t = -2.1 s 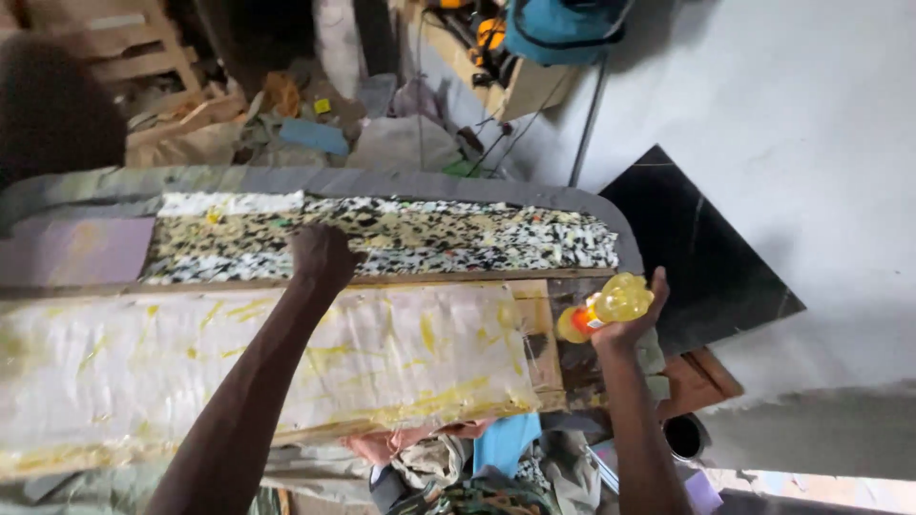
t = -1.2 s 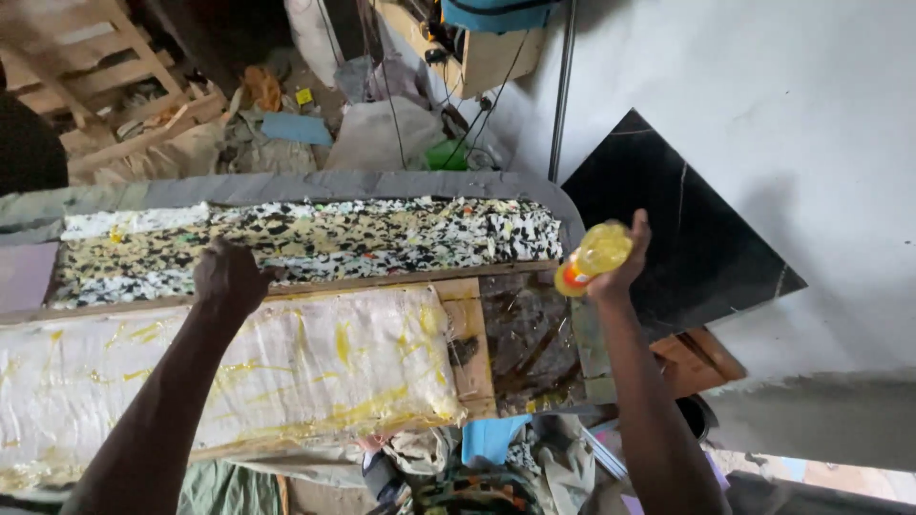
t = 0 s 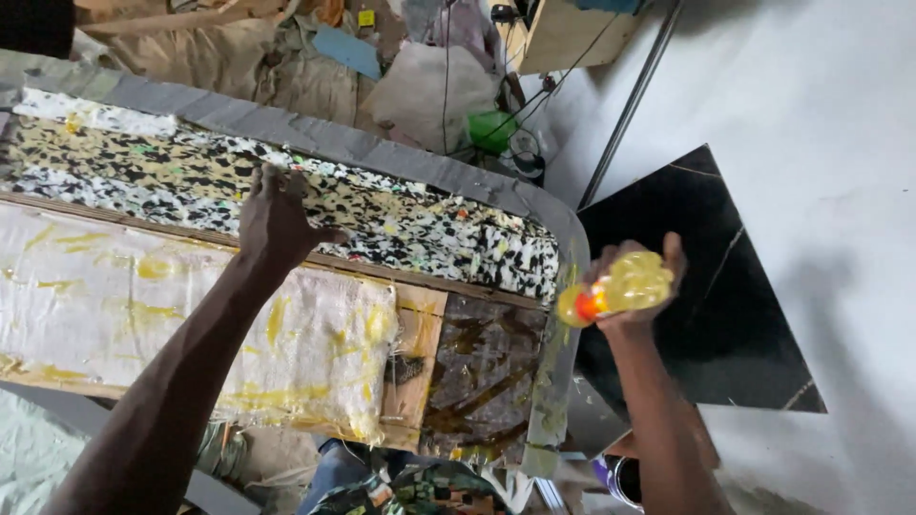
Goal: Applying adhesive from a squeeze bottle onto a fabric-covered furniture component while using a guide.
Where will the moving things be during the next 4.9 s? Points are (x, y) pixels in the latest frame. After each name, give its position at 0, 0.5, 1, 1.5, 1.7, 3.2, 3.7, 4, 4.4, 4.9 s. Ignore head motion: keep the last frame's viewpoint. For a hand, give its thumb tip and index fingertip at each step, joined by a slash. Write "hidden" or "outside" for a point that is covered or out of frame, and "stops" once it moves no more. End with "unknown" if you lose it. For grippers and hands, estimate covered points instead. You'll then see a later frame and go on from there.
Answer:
yellow glue bottle with red label: (618, 289) (641, 282) (575, 194) (548, 128) (544, 146) (515, 209) (427, 207) (335, 197) (130, 166) (226, 150)
left hand: (347, 238)/(297, 179) (342, 236)/(296, 172) (348, 237)/(293, 180) (349, 233)/(299, 173) (350, 232)/(297, 169) (355, 233)/(280, 164) (330, 238)/(276, 172) (299, 236)/(285, 181) (94, 193)/(104, 134) (159, 178)/(119, 150)
right hand: (676, 248)/(634, 267) (690, 239)/(635, 241) (631, 171)/(641, 147) (622, 86)/(629, 79) (619, 109)/(628, 100) (570, 204)/(562, 167) (460, 200)/(449, 183) (360, 176)/(350, 173) (163, 200)/(180, 160) (200, 153)/(252, 134)

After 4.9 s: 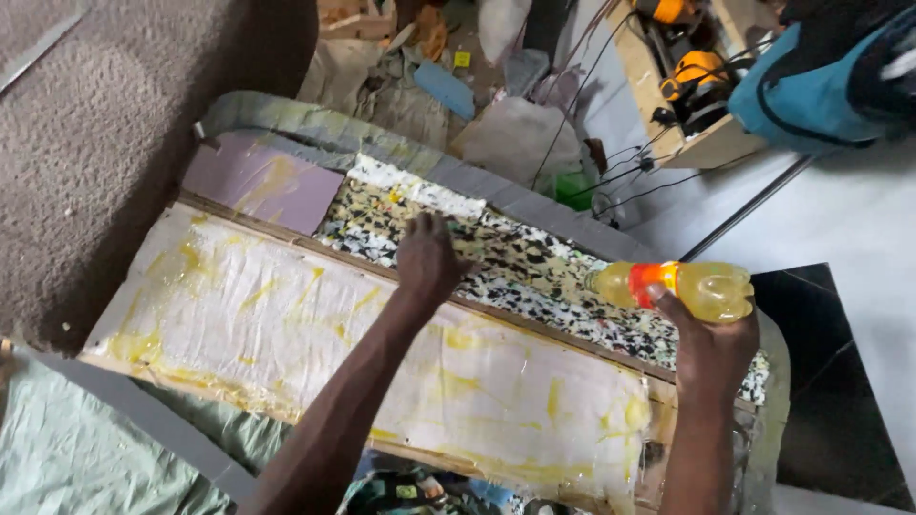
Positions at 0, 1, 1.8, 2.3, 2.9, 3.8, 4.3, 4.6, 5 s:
yellow glue bottle with red label: (673, 288) (737, 246) (822, 340) (737, 275) (723, 257) (676, 368) (675, 310) (670, 262) (593, 261)
left hand: (491, 261)/(454, 229) (479, 269)/(444, 237) (464, 263)/(432, 230) (460, 262)/(432, 229) (457, 256)/(427, 231) (478, 265)/(441, 223) (468, 259)/(445, 238) (465, 258)/(445, 237) (474, 267)/(444, 239)
right hand: (658, 288)/(693, 277) (710, 238)/(754, 250) (819, 320)/(825, 336) (755, 271)/(776, 292) (722, 262)/(734, 270) (676, 363)/(701, 378) (643, 310)/(693, 295) (649, 255)/(676, 257) (602, 245)/(631, 239)

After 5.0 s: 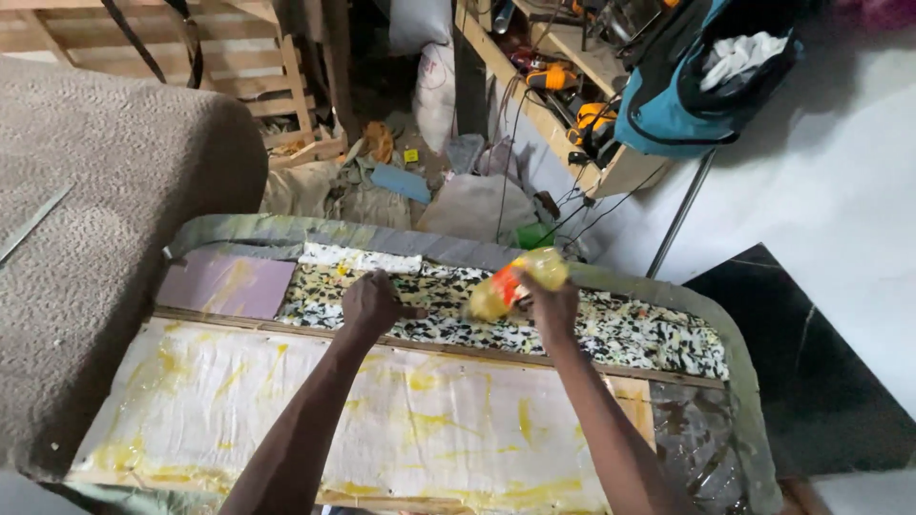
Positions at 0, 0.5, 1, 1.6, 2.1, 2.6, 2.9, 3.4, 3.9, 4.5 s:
yellow glue bottle with red label: (517, 282) (663, 321) (680, 343) (672, 329) (756, 369) (730, 338) (773, 344) (624, 306) (557, 293) (512, 293)
right hand: (517, 266)/(543, 256) (647, 309)/(674, 316) (695, 334)/(716, 345) (693, 316)/(711, 325) (756, 350)/(777, 364) (728, 324)/(753, 340) (770, 322)/(801, 346) (635, 297)/(655, 307) (548, 283)/(581, 275) (505, 278)/(540, 279)

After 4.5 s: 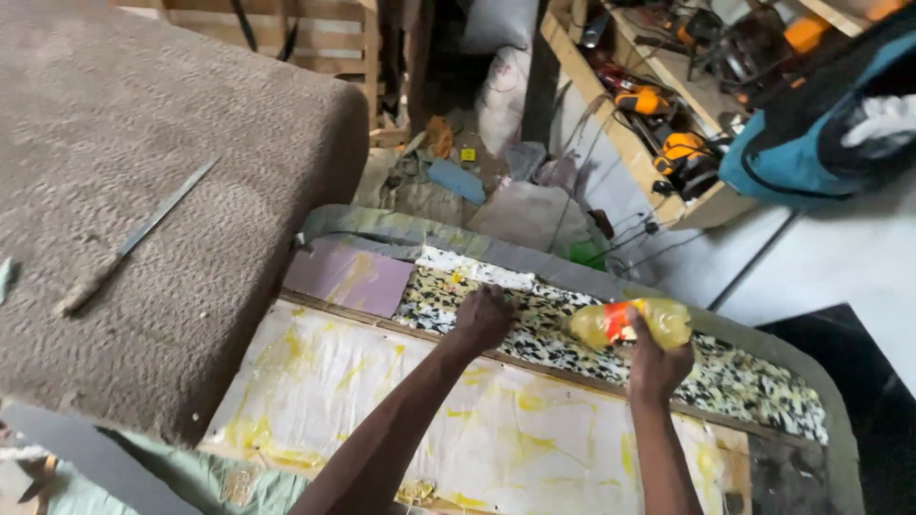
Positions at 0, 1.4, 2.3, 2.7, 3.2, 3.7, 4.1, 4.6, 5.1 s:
yellow glue bottle with red label: (630, 323) (715, 404) (755, 457) (691, 427) (591, 363) (620, 258) (580, 254) (569, 235) (535, 263)
left hand: (511, 318)/(502, 309) (510, 296)/(493, 287) (512, 289)/(490, 295) (513, 300)/(501, 296) (372, 183)/(368, 204) (286, 114)/(287, 163) (285, 118)/(286, 168) (292, 127)/(291, 173) (302, 132)/(298, 176)
right hand: (627, 308)/(659, 314) (748, 395)/(772, 417) (768, 443)/(786, 447) (679, 418)/(713, 420) (591, 353)/(620, 358) (612, 234)/(651, 255) (574, 242)/(613, 246) (564, 217)/(600, 229) (534, 251)/(564, 254)

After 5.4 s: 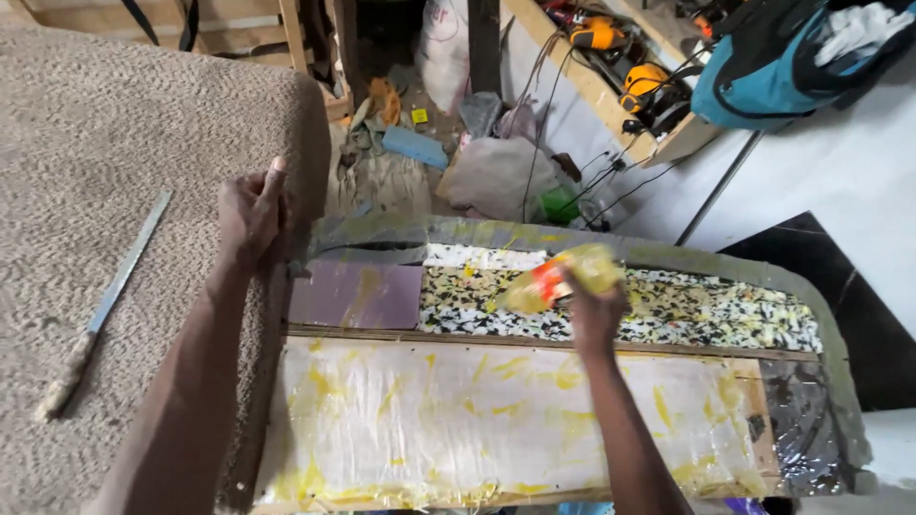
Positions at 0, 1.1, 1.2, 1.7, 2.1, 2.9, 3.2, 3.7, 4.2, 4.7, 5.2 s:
yellow glue bottle with red label: (561, 279) (524, 325) (540, 314) (570, 306) (585, 301) (479, 245) (474, 230) (643, 228) (670, 233) (719, 254) (630, 250)
left hand: (284, 164)/(288, 212) (283, 164)/(285, 214) (281, 166)/(285, 215) (285, 166)/(287, 214) (284, 165)/(286, 215) (291, 167)/(291, 211) (293, 170)/(287, 211) (291, 166)/(281, 208) (301, 176)/(295, 215) stops
right hand: (550, 271)/(574, 266) (522, 328)/(525, 301) (524, 320)/(547, 292) (544, 299)/(582, 298) (568, 294)/(597, 295) (470, 238)/(491, 242) (458, 224)/(488, 218) (636, 217)/(671, 218) (661, 212)/(697, 226) (709, 234)/(745, 247) (653, 244)/(666, 249)

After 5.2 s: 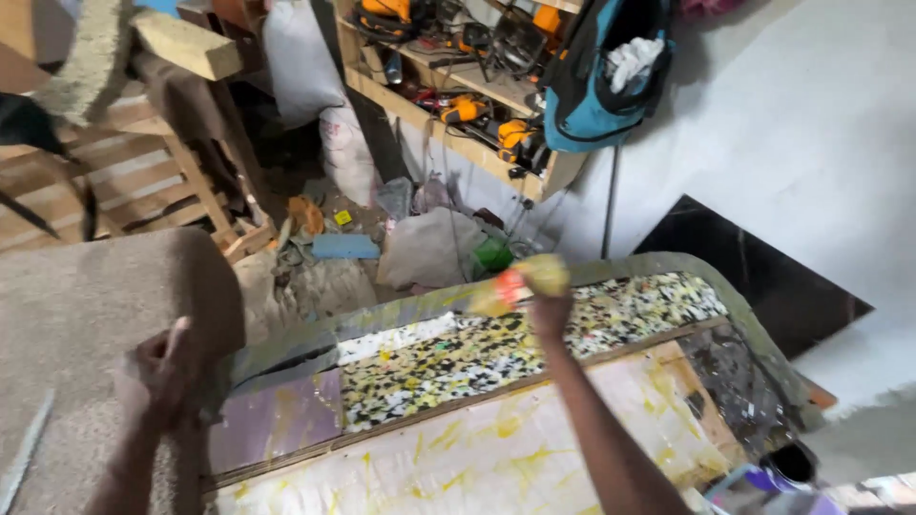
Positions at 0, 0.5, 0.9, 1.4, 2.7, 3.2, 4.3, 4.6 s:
yellow glue bottle with red label: (518, 283) (543, 261) (527, 274) (576, 312) (448, 369) (350, 315) (253, 331) (287, 373)
left hand: (183, 322)/(182, 369) (185, 321)/(189, 365) (170, 316)/(173, 368) (170, 317)/(181, 367) (167, 324)/(173, 362) (176, 323)/(187, 351) (152, 321)/(170, 362) (148, 321)/(171, 361)
right hand: (532, 272)/(548, 272) (559, 246)/(582, 250) (542, 260)/(553, 262) (576, 302)/(589, 315) (441, 372)/(458, 343) (335, 332)/(364, 294) (238, 321)/(268, 295) (268, 367)/(291, 335)

